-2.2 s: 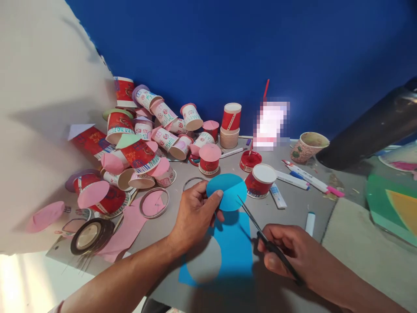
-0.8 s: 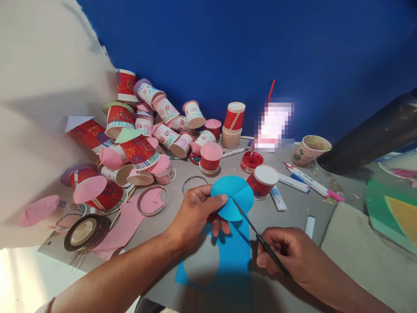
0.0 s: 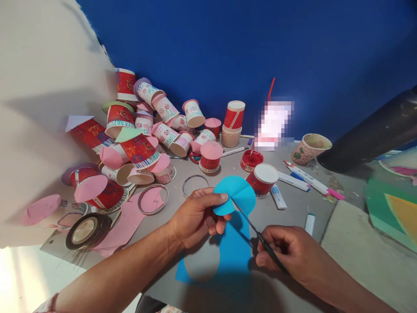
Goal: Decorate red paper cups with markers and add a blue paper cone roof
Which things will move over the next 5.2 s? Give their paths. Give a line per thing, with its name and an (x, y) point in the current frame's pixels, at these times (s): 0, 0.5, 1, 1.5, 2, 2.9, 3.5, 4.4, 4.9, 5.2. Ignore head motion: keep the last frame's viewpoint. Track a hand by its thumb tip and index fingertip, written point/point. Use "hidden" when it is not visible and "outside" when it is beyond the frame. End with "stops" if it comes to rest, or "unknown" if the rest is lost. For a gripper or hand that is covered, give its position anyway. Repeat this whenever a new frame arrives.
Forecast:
blue paper circle: (235, 197) (236, 198) (237, 199) (240, 205) (241, 208) (235, 206) (233, 214) (253, 238) (250, 243) (253, 248)
black-handled scissors: (258, 233) (258, 229) (260, 226) (264, 223) (264, 223) (264, 230) (263, 240) (275, 237) stops
left hand: (231, 197)/(226, 211) (230, 200)/(223, 213) (230, 203)/(225, 217) (234, 205)/(224, 219) (242, 203)/(235, 213) (241, 208)/(223, 192) (250, 224)/(233, 200) (255, 226)/(243, 222) (252, 227)/(246, 225) (253, 233)/(253, 234)
right hand: (252, 256)/(271, 260) (252, 252)/(270, 257) (253, 239)/(273, 246) (274, 230)/(276, 232) (273, 229)/(273, 227) (277, 236)/(275, 231) (269, 239)/(267, 240) (267, 228)/(273, 238) (267, 237)/(268, 245) (267, 238)/(267, 248)

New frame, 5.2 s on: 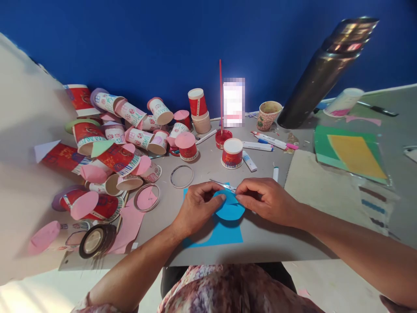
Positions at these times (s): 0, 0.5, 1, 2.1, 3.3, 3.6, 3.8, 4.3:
blue paper circle: (229, 206) (228, 200) (229, 202) (232, 210) (241, 211) (243, 220) (234, 212) (233, 206)
left hand: (227, 195)/(228, 197) (223, 187)/(219, 196) (226, 191)/(221, 198) (228, 197)/(225, 205) (227, 199)/(242, 190) (234, 225)/(245, 196) (241, 239)/(241, 188) (234, 196)/(232, 193)
right hand: (237, 196)/(240, 203) (237, 191)/(241, 199) (237, 192)/(240, 199) (236, 199)/(242, 206) (262, 212)/(247, 218) (262, 224)/(251, 227) (250, 201)/(246, 211) (234, 196)/(242, 199)

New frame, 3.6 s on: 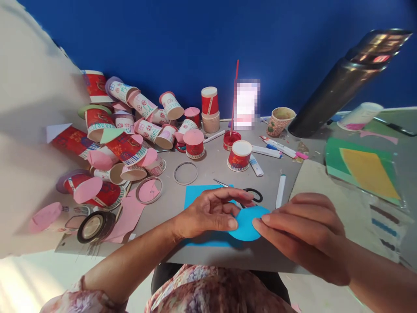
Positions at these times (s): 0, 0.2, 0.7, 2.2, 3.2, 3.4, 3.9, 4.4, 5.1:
blue paper circle: (248, 223) (239, 214) (237, 208) (230, 199) (219, 191) (216, 191) (215, 192) (220, 198) (223, 203)
black-handled scissors: (240, 191) (240, 191) (240, 191) (240, 191) (235, 191) (234, 192) (233, 175) stops
left hand: (240, 227)/(252, 198) (245, 242)/(248, 190) (240, 198)/(237, 195) (231, 189)/(230, 188) (208, 191)/(216, 189) (205, 191)/(213, 191) (206, 192)/(211, 191) (220, 191)/(213, 198) (222, 197)/(212, 204)
right hand: (268, 230)/(255, 231) (256, 205)/(253, 214) (239, 198)/(247, 202) (241, 192)/(239, 195) (239, 191)/(236, 189) (240, 195)/(234, 193) (238, 189)/(233, 187) (232, 198)/(235, 201) (234, 196)/(239, 205)

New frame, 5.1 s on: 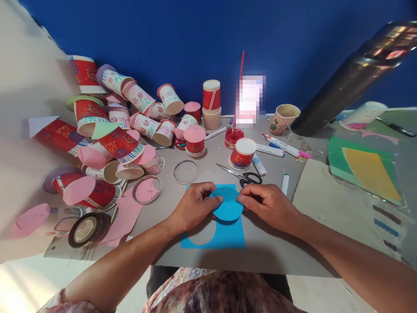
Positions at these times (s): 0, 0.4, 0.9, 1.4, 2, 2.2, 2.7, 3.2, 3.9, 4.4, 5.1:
blue paper circle: (227, 203) (228, 206) (227, 209) (228, 211) (228, 214) (228, 213) (227, 208) (224, 204) (224, 205) (230, 207) hidden
left hand: (226, 198)/(215, 205) (227, 201)/(216, 208) (227, 198)/(223, 208) (228, 204)/(220, 215) (228, 204)/(221, 216) (228, 202)/(224, 212) (227, 198)/(219, 211) (222, 195)/(221, 200) (219, 199)/(220, 199) (231, 217)/(229, 218) (223, 208)/(228, 207)
right hand: (237, 196)/(243, 206) (236, 197)/(242, 207) (237, 201)/(243, 210) (236, 203)/(243, 212) (235, 205)/(241, 213) (237, 198)/(243, 210) (240, 194)/(246, 209) (237, 200)/(242, 204) (240, 200)/(235, 203) (244, 194)/(236, 196) (260, 171)/(256, 174)

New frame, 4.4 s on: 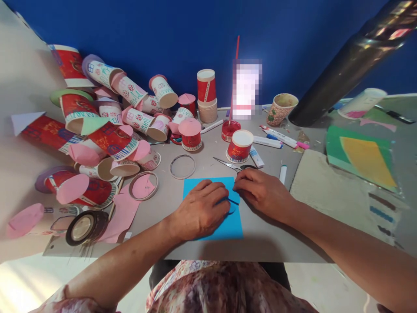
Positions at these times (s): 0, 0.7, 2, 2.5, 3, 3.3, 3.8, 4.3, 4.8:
blue paper circle: (227, 201) hidden hidden hidden hidden hidden hidden (200, 186) (245, 216)
white and blue glue tube: (257, 156) (254, 151) (269, 183) (245, 175) (253, 173) (256, 174) (251, 174) (251, 183) (268, 171)
blue paper sheet with round hole: (222, 225) (222, 225) (222, 225) (222, 225) (215, 213) (205, 213) (216, 207) (184, 204) (184, 204)
left hand: (229, 211)/(226, 211) (220, 201)/(225, 201) (224, 205)/(228, 194) (228, 214)/(229, 187) (220, 202)/(222, 185) (211, 200)/(210, 189) (225, 215)/(223, 183) (196, 188)/(206, 178) (245, 215)/(252, 216)
right hand: (241, 187)/(234, 190) (257, 163)/(253, 166) (299, 200)/(255, 171) (242, 171)/(239, 175) (251, 166)/(245, 172) (251, 168)/(246, 176) (247, 179)/(236, 164) (247, 192)/(235, 176) (263, 175)/(252, 163)

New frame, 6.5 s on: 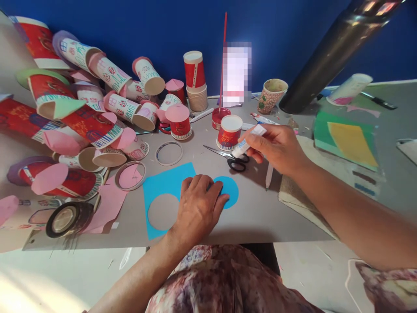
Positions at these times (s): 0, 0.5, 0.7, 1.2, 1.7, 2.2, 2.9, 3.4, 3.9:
white and blue glue tube: (248, 141) (259, 176) (245, 180) (240, 180) (242, 181) (241, 171) (240, 181) (259, 165) (240, 180)
left hand: (227, 193)/(222, 187) (222, 201)/(220, 187) (223, 200)/(219, 187) (224, 202)/(221, 187) (224, 202)/(222, 186) (224, 202)/(221, 185) (225, 202)/(222, 186) (223, 199)/(216, 179) (222, 200)/(224, 183)
right hand: (241, 135)/(248, 148) (250, 180)/(248, 175) (236, 185)/(237, 184) (232, 185)/(236, 186) (234, 186)/(238, 187) (234, 176)/(235, 176) (231, 187)/(236, 187) (251, 171)/(249, 167) (233, 186)/(234, 184)

